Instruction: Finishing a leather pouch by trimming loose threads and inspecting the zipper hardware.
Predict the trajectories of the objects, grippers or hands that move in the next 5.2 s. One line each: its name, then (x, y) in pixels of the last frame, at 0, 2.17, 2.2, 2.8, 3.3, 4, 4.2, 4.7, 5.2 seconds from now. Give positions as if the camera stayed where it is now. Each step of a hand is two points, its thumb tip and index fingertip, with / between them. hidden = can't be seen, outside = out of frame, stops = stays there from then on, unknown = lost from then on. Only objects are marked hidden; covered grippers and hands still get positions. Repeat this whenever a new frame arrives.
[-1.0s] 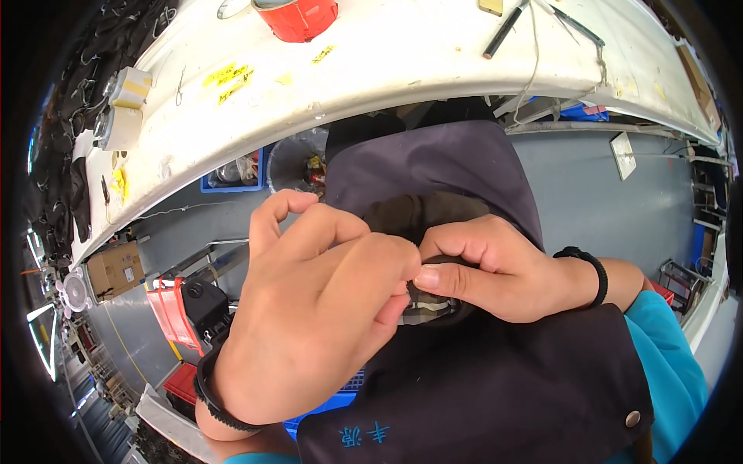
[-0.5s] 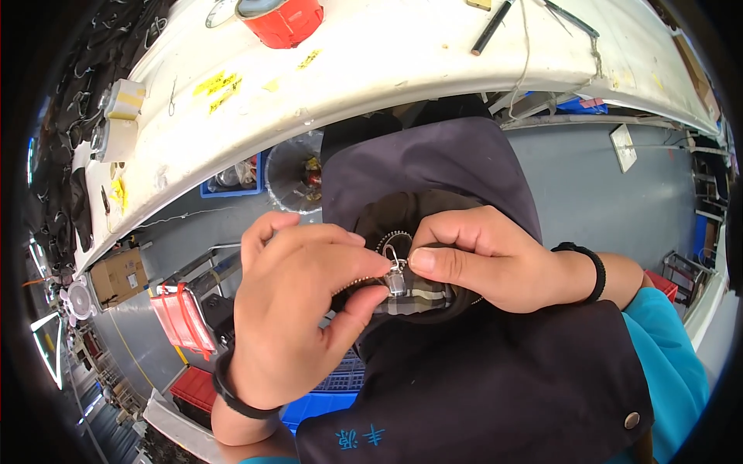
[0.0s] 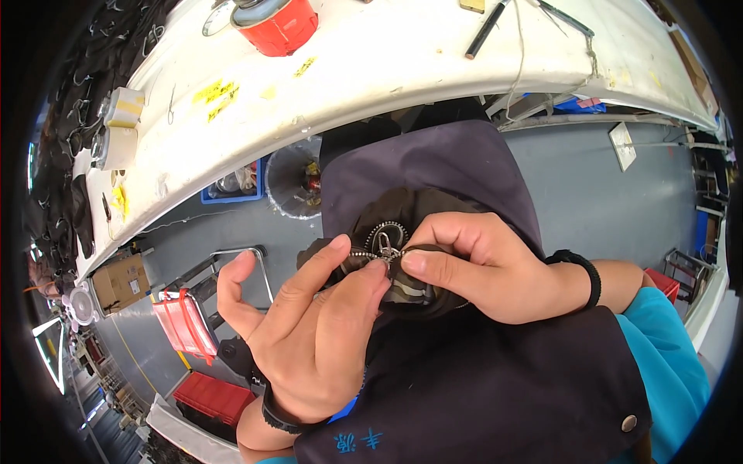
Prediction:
dark brown zippered pouch: (395, 253) (368, 259) (383, 251) (372, 258) (360, 234) (387, 199) (378, 204) (341, 238) (377, 238)
left hand: (371, 281)/(363, 283) (340, 267)/(325, 252) (344, 266)/(331, 248) (149, 207)/(138, 208) (192, 249)/(174, 240) (403, 296)/(367, 209) (394, 333)/(372, 214) (421, 286)/(422, 254) (413, 328)/(410, 255)
right hand: (411, 263)/(408, 275) (392, 277)/(392, 265) (404, 274)/(400, 260) (418, 240)/(418, 246) (407, 235)/(408, 241) (434, 333)/(413, 308) (429, 303)/(427, 231) (495, 302)/(495, 270) (470, 344)/(453, 262)

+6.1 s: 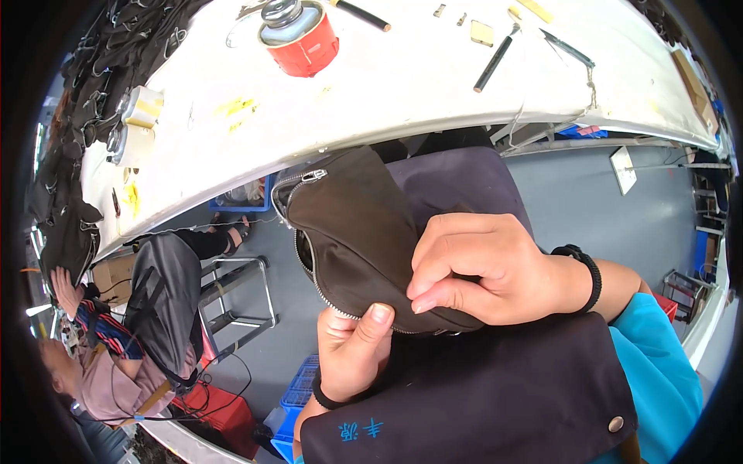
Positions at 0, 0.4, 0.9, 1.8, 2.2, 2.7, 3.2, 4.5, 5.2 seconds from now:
dark brown zippered pouch: (366, 244) (372, 239) (375, 241) (375, 234) (380, 245) (370, 238) (385, 231) (406, 227) (342, 187)
left hand: (378, 312)/(381, 268) (393, 313)/(402, 283) (389, 310)/(397, 276) (387, 314)/(393, 284) (385, 311)/(396, 281) (412, 309)/(423, 288) (347, 240)/(362, 200) (467, 337)/(445, 259) (305, 285)/(301, 318)
right hand: (422, 304)/(424, 289) (437, 296)/(445, 299) (468, 262)/(464, 280) (422, 320)/(450, 304) (563, 217)/(561, 225) (449, 330)/(465, 286) (474, 313)/(494, 301) (515, 250)/(490, 257) (489, 341)/(528, 302)

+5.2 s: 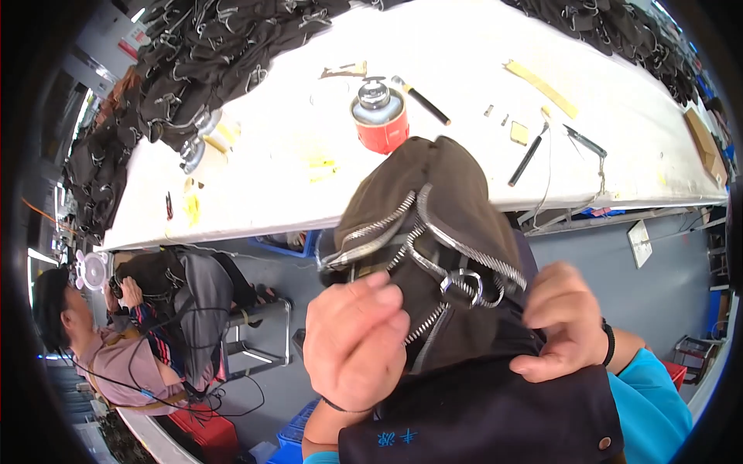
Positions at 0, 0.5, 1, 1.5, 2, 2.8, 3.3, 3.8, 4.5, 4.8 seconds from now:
dark brown zippered pouch: (427, 244) (424, 308) (428, 314) (423, 319) (409, 308) (409, 286) (388, 269) (393, 269) (398, 271) (399, 270)
left hand: (388, 305)/(397, 318) (400, 336)/(393, 348) (410, 388)/(431, 339) (430, 397)/(440, 344) (371, 358)/(399, 302) (384, 330)/(390, 284) (407, 338)/(413, 294) (405, 334)/(413, 288) (410, 332)/(417, 287) (415, 331)/(419, 289)
right hand: (506, 357)/(534, 330) (451, 349)/(451, 310) (454, 366)/(453, 358) (469, 371)/(477, 351) (495, 346)/(505, 335) (519, 335)/(524, 321) (441, 330)/(444, 320) (468, 335)/(476, 323) (471, 321)/(478, 316) (460, 319)/(459, 315)

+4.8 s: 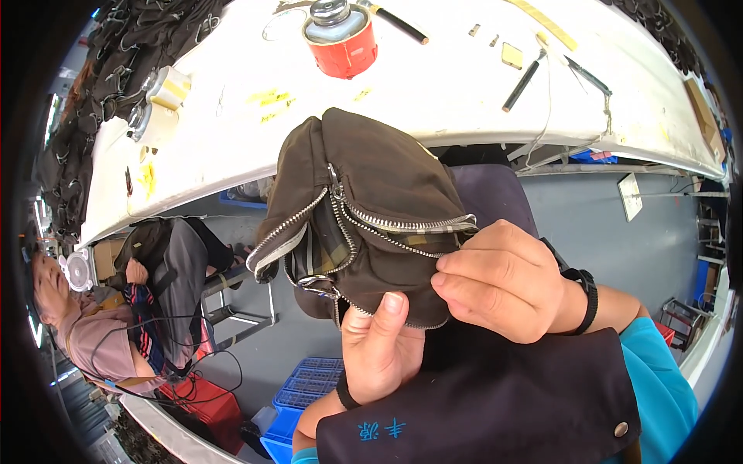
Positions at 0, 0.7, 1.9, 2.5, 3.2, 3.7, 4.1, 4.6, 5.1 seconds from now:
dark brown zippered pouch: (366, 218) (366, 218) (366, 211) (368, 209) (379, 209) (385, 207) (381, 198) (385, 196) (390, 196)
black metal thread snips: (589, 77) (589, 77) (589, 77) (589, 77) (589, 77) (587, 73) (604, 59) (485, 259) (465, 231)
left hand: (391, 300)/(395, 241) (391, 295)/(394, 240) (404, 290)/(400, 248) (407, 291)/(402, 251) (417, 296)/(393, 259) (411, 289)/(386, 250) (412, 277)/(401, 231) (422, 288)/(420, 236) (435, 299)/(406, 240)
right hand: (449, 280)/(448, 277) (468, 303)/(473, 299) (447, 272)/(453, 263) (444, 281)/(428, 262) (459, 273)/(461, 261) (585, 81)/(588, 63) (602, 72)/(603, 64) (476, 282)/(480, 246) (429, 276)/(452, 232)

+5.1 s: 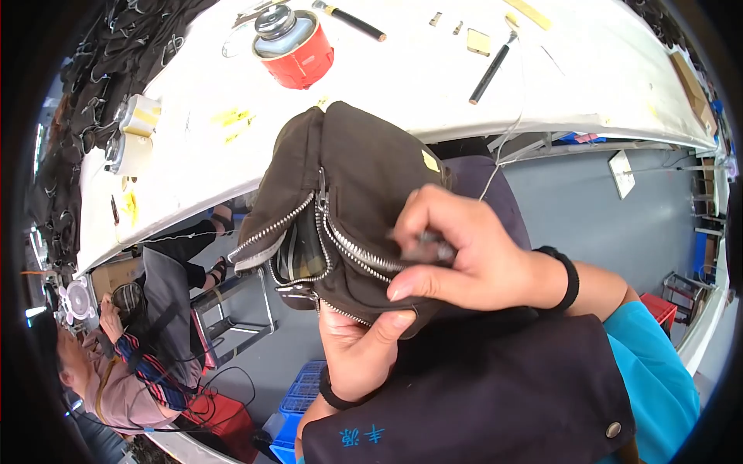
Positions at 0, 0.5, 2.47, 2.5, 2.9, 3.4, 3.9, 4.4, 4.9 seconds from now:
dark brown zippered pouch: (348, 215) (341, 217) (344, 234) (344, 233) (352, 223) (359, 236) (350, 222) (358, 221) (356, 228)
black metal thread snips: (427, 247) (405, 243) (453, 287) (462, 275) (446, 286) (540, 152) (581, 68) stops
white-handled awl on a string: (522, 30) (522, 30) (522, 30) (522, 30) (522, 30) (522, 30) (565, 57) (540, 224) (549, 263)
left hand: (403, 318)/(371, 257) (408, 300)/(378, 264) (411, 319)/(389, 269) (408, 317)/(387, 264) (415, 315)/(400, 285) (387, 312)/(367, 272) (403, 303)/(381, 258) (403, 306)/(393, 259) (403, 310)/(395, 267)
right hand: (395, 293)/(416, 246) (387, 253)/(398, 231) (447, 313)/(453, 278) (447, 313)/(451, 279) (430, 303)/(428, 271) (555, 45)/(567, 33) (567, 104)/(541, 101) (469, 275)/(487, 244) (458, 292)/(480, 271)

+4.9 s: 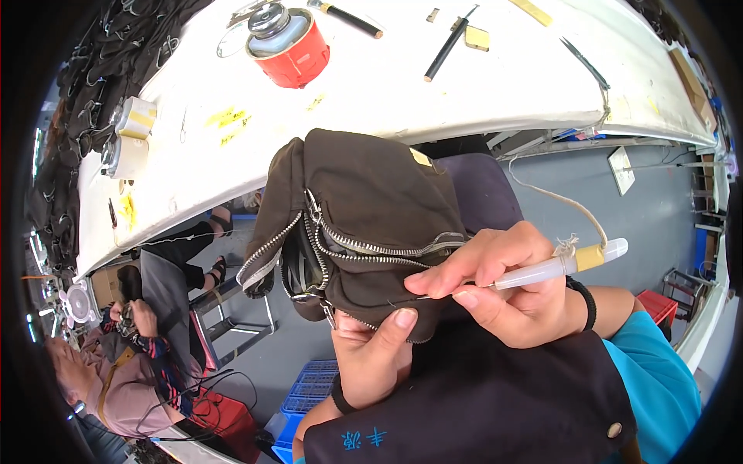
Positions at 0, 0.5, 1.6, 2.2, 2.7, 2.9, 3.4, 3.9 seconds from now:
dark brown zippered pouch: (358, 230) hidden (344, 228) (342, 225) (393, 291) (400, 297) (396, 296) (359, 252)
white-handled awl on a string: (555, 267) (548, 264) (539, 41) stops
right hand: (461, 295)/(484, 275) (459, 293)/(481, 272) (530, 101)/(542, 69) (416, 285)/(374, 264) (396, 305)/(424, 326) (395, 294)/(420, 323) (424, 320)/(425, 305) (448, 284)/(454, 284)

